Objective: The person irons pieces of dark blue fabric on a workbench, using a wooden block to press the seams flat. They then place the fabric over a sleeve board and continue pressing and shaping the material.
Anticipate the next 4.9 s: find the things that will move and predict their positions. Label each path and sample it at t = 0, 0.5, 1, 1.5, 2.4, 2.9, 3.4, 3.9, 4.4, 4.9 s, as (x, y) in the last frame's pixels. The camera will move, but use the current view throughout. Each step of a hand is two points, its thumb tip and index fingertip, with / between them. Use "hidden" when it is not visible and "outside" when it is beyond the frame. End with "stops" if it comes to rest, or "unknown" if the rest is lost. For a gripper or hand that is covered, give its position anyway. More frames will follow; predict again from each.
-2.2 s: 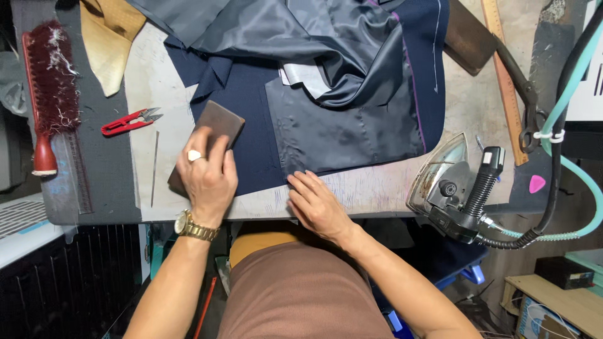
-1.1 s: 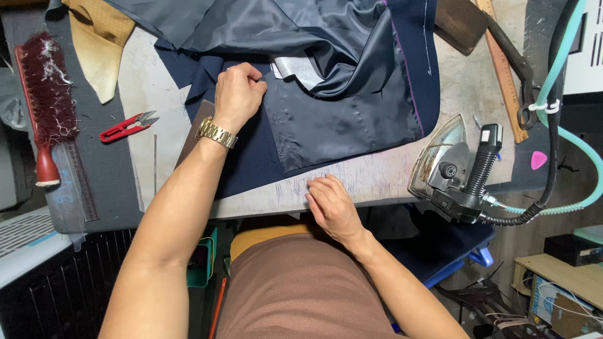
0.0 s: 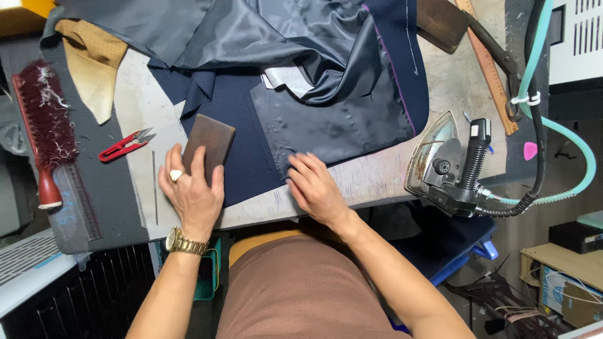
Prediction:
brown wooden pressing block: (204, 156) (251, 159) (192, 162) (167, 181) (158, 175) stops
dark blue jacket piece with gray lining: (301, 87) (301, 87) (301, 87) (301, 87) (301, 87) (301, 87) (301, 87) (301, 87) (296, 72) (299, 44)
padded gray-brown sleeve board: hidden hidden hidden hidden hidden hidden hidden (272, 230) (239, 319) (285, 196)
left hand: (219, 166)/(204, 149) (257, 177)/(250, 153) (211, 181)/(188, 163) (184, 196)/(156, 185) (252, 259)/(242, 252) (312, 194)/(316, 185) (329, 208)/(328, 198) (299, 231)/(301, 230) (274, 318)/(261, 296) (262, 200)/(265, 190)
right hand: (286, 180)/(287, 170) (299, 173)/(302, 164) (334, 190)/(334, 183) (315, 193)/(316, 186) (322, 252)/(318, 246) (366, 224)/(361, 224) unknown

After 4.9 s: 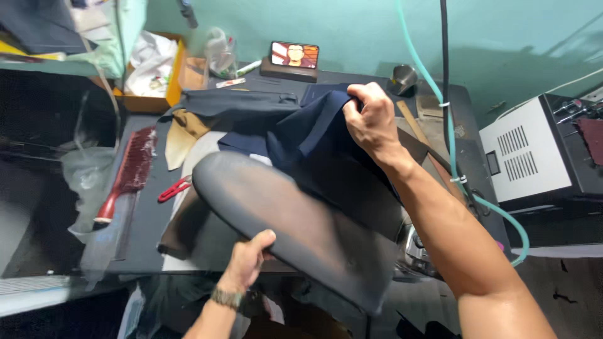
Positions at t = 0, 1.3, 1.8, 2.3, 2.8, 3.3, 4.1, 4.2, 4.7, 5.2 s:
dark blue jacket piece with gray lining: (316, 137) (317, 142) (317, 142) (313, 116) (275, 94) (252, 117) (262, 37) (270, 79) (272, 129) (272, 128)
padded gray-brown sleeve board: (292, 226) (279, 180) (271, 188) (290, 207) (304, 202) stops
left hand: (272, 235)/(275, 231) (272, 155)/(268, 145) (277, 183)/(280, 149) (288, 91)/(278, 98) (233, 65)/(250, 63) (235, 160)/(236, 148) (191, 23)/(184, 44) (225, 99)/(224, 109) (242, 134)/(238, 138) (243, 141)/(240, 145)
right hand: (353, 103)/(346, 93) (376, 209)/(383, 205) (325, 231)/(322, 239) (326, 208)/(319, 206) (317, 163)/(314, 182) (269, 111)/(285, 124) (322, 34)/(319, 46) (333, 82)/(334, 91) (363, 148)/(363, 155) (324, 170)/(335, 169)

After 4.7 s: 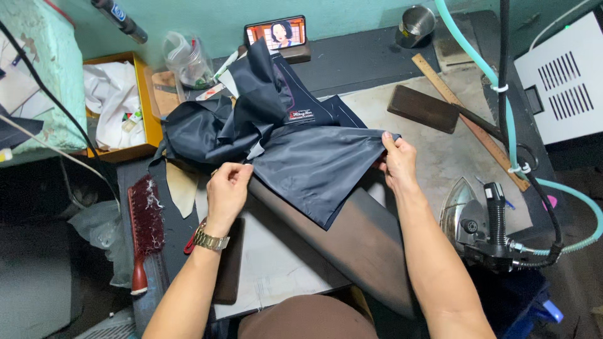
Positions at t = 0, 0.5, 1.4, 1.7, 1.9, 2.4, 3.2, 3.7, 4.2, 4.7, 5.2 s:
brown wooden pressing block: (229, 264) (229, 264) (229, 264) (229, 264) (229, 264) (229, 264) (229, 264) (229, 264) (229, 264) (229, 264) (230, 251)
left hand: (249, 165)/(246, 169) (252, 169)/(250, 173) (281, 181)/(272, 160) (271, 184)/(272, 168) (248, 163)/(250, 161) (248, 158)/(247, 151) (280, 155)/(287, 143) (256, 163)/(254, 150) (277, 190)/(268, 170) (312, 213)/(307, 189) (247, 247)/(233, 232)
right hand: (387, 133)/(387, 137) (352, 180)/(363, 172) (336, 111)/(334, 93) (345, 97)/(356, 86) (348, 161)/(355, 170) (337, 157)/(339, 162) (296, 217)/(299, 205) (287, 175)/(286, 162) (359, 170)/(363, 163) (369, 167)/(381, 160) (464, 221)/(477, 213)

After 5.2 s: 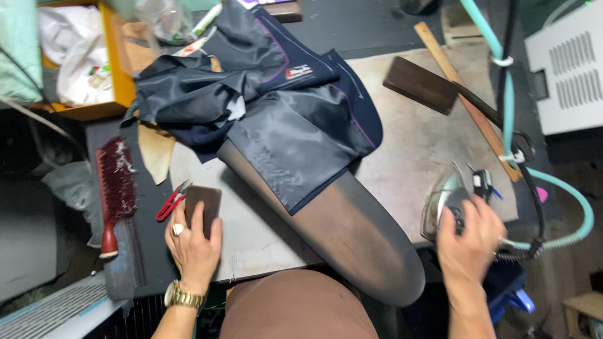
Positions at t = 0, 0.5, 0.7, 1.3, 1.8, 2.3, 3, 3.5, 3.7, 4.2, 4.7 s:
brown wooden pressing block: (200, 222) (183, 225) (183, 225) (222, 149) (198, 196) (190, 191) (232, 136) (235, 143) (285, 184) (244, 125) (238, 129)
steam iron with black handle: (457, 207) (457, 210) (459, 208) (463, 203) (303, 159) (280, 149) (429, 164) (423, 167) stops
left hand: (219, 220)/(204, 203) (256, 154)/(253, 133) (231, 175)/(223, 156) (241, 181)/(227, 154) (220, 221)/(201, 203) (211, 213)/(189, 194) (240, 170)/(234, 141) (249, 179)/(241, 150) (279, 205)/(279, 180) (251, 153)/(245, 124) (280, 198)/(284, 190)
right hand: (443, 208)/(458, 201) (444, 239)/(462, 225) (451, 242)/(467, 224) (473, 177)/(473, 187) (298, 154)/(313, 144) (254, 144)/(282, 129) (432, 133)/(445, 154) (418, 187)/(431, 173) (421, 196)/(425, 176) (419, 198)/(426, 177) (425, 172)/(447, 151)

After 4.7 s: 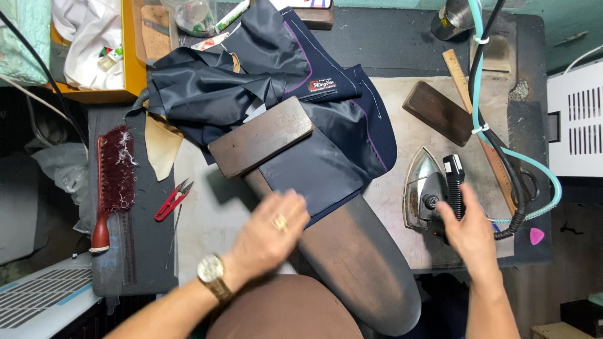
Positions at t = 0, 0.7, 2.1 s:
steam iron with black handle: (435, 195) (350, 183) (341, 206)
left hand: (299, 218)/(303, 209) (298, 254)/(313, 235) (266, 173)/(261, 148)
right hand: (440, 203)/(464, 184) (355, 189)/(366, 169) (323, 249)/(342, 217)

